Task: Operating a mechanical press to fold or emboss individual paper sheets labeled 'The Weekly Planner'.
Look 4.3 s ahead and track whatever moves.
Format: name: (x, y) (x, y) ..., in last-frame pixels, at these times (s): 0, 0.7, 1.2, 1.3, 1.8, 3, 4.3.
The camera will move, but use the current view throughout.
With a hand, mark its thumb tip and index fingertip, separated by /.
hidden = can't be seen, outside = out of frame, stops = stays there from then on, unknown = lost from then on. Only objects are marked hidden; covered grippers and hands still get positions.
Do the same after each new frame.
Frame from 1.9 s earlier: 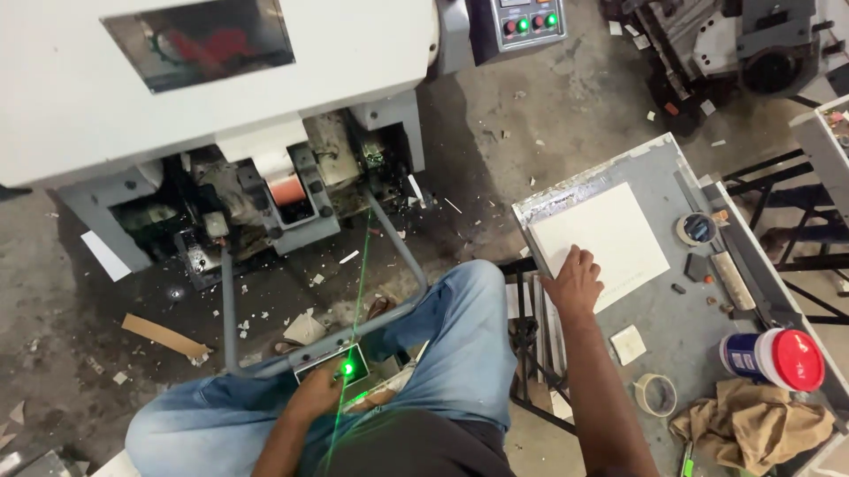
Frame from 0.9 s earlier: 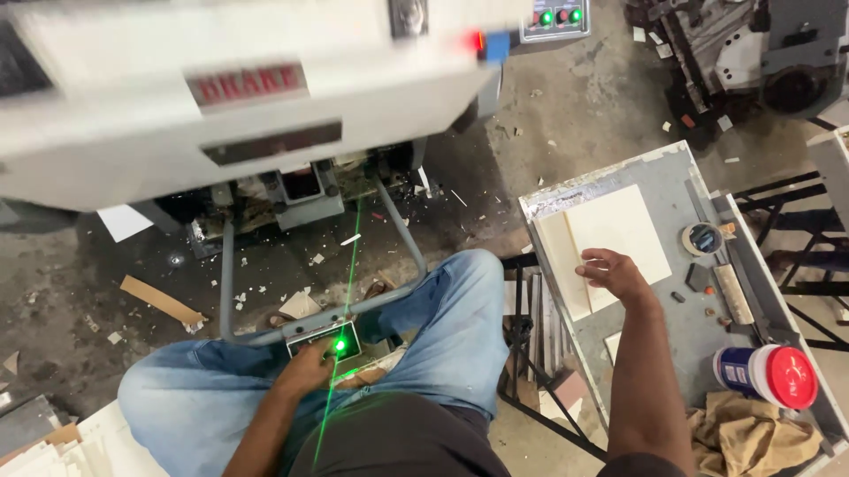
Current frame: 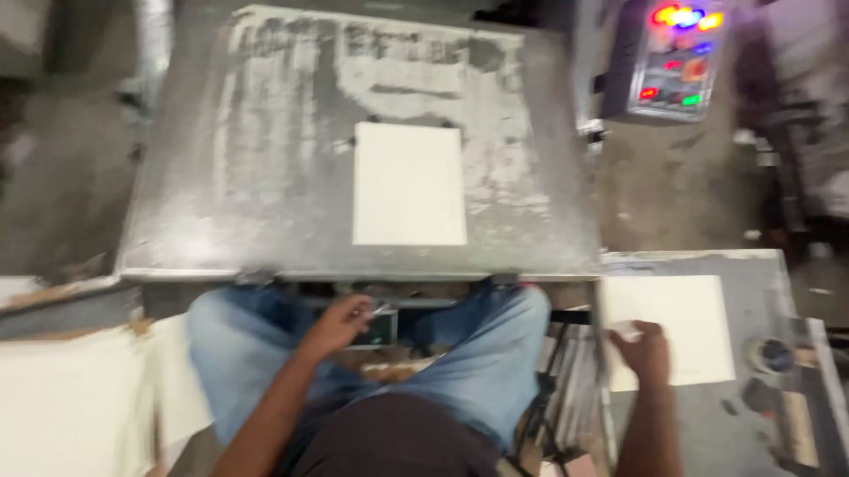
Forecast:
cream Weekly Planner paper sheet: (409, 184) (411, 202) (408, 202) (410, 202) (410, 204) (405, 208) (403, 222)
left hand: (364, 317)/(368, 304) (360, 257)/(361, 243) (368, 256)/(357, 239) (370, 254)/(357, 238) (368, 251)/(357, 236) (364, 272)/(352, 250) (374, 307)/(375, 305)
right hand: (606, 333)/(636, 324) (454, 246)/(457, 239) (460, 232)/(465, 242) (464, 231)/(466, 240) (465, 227)/(466, 236) (446, 257)/(461, 250) (391, 177)/(404, 149)

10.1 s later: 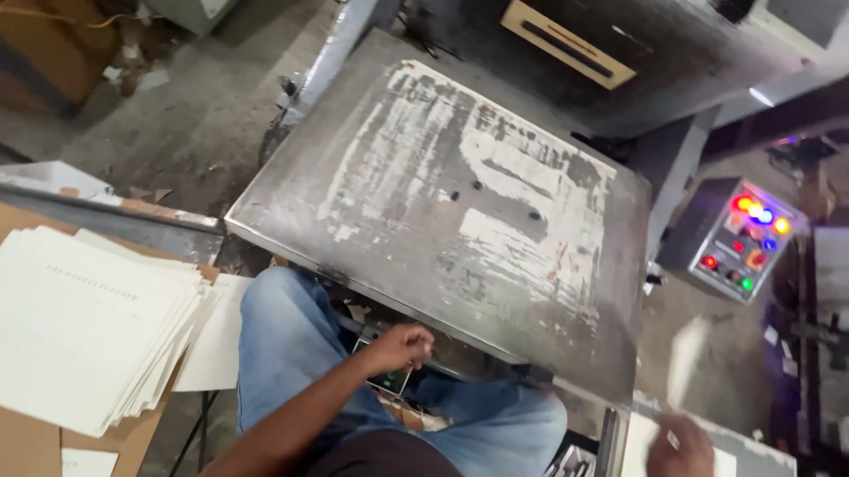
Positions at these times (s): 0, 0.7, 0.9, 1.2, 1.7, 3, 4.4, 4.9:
cream Weekly Planner paper sheet: (686, 360) (465, 307) (459, 314) (472, 278) (448, 261) (492, 291) (494, 265) (494, 268)
left hand: (428, 351)/(431, 346) (431, 335)/(438, 338) (430, 345)/(433, 347) (385, 304)/(380, 287) (401, 243)/(400, 237) (425, 283)/(431, 272) (444, 283)/(446, 272) (446, 290)/(445, 271)
right hand: (652, 412)/(651, 403) (495, 373)/(493, 369) (499, 353)/(501, 342) (512, 327)/(512, 310) (524, 304)/(524, 290) (562, 317)/(570, 295) (519, 318)/(514, 315) (525, 310)/(530, 303)

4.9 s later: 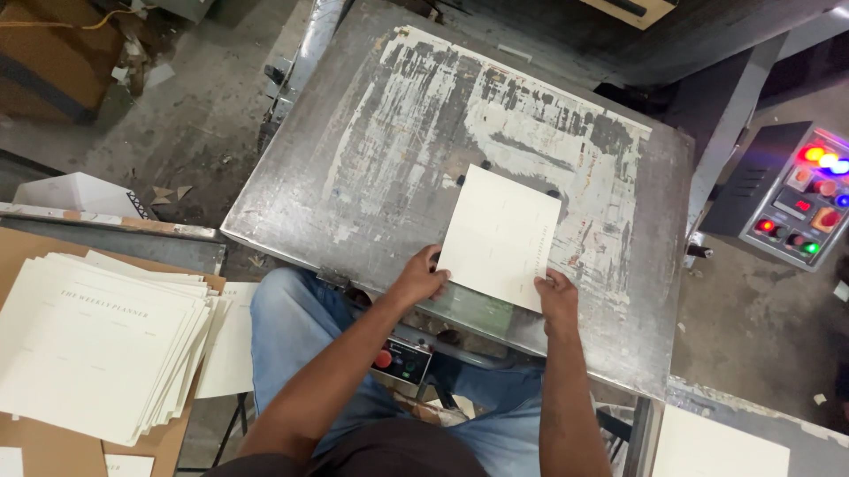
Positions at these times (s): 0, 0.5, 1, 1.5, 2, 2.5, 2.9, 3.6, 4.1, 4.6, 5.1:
left hand: (446, 270)/(444, 248) (443, 282)/(438, 252) (415, 344)/(417, 339) (404, 401)/(407, 395) (408, 402)/(414, 391) (413, 369)/(417, 358) (417, 341)/(417, 336) (417, 338)/(414, 326) (416, 337)/(416, 325) (424, 343)/(424, 336) (435, 267)/(425, 243)
right hand: (537, 278)/(542, 269) (534, 277)/(542, 270) (522, 277)/(543, 274) (522, 277)/(535, 256) (511, 257)/(539, 236) (542, 202)/(568, 185) (467, 314)/(467, 303) (467, 333)/(470, 324) (469, 338)/(472, 328) (471, 347)/(473, 337) (537, 306)/(546, 296)

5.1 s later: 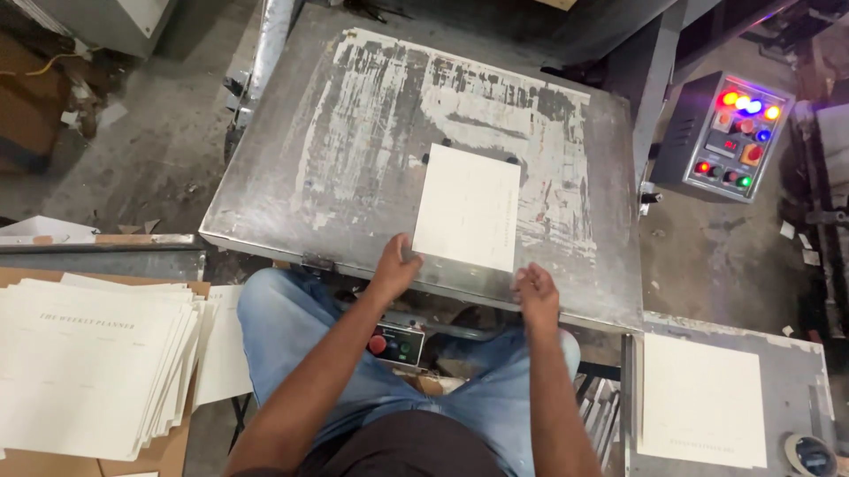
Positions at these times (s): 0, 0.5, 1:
right hand: (520, 278)/(527, 268) (514, 248)/(513, 263) (513, 246)/(512, 254)

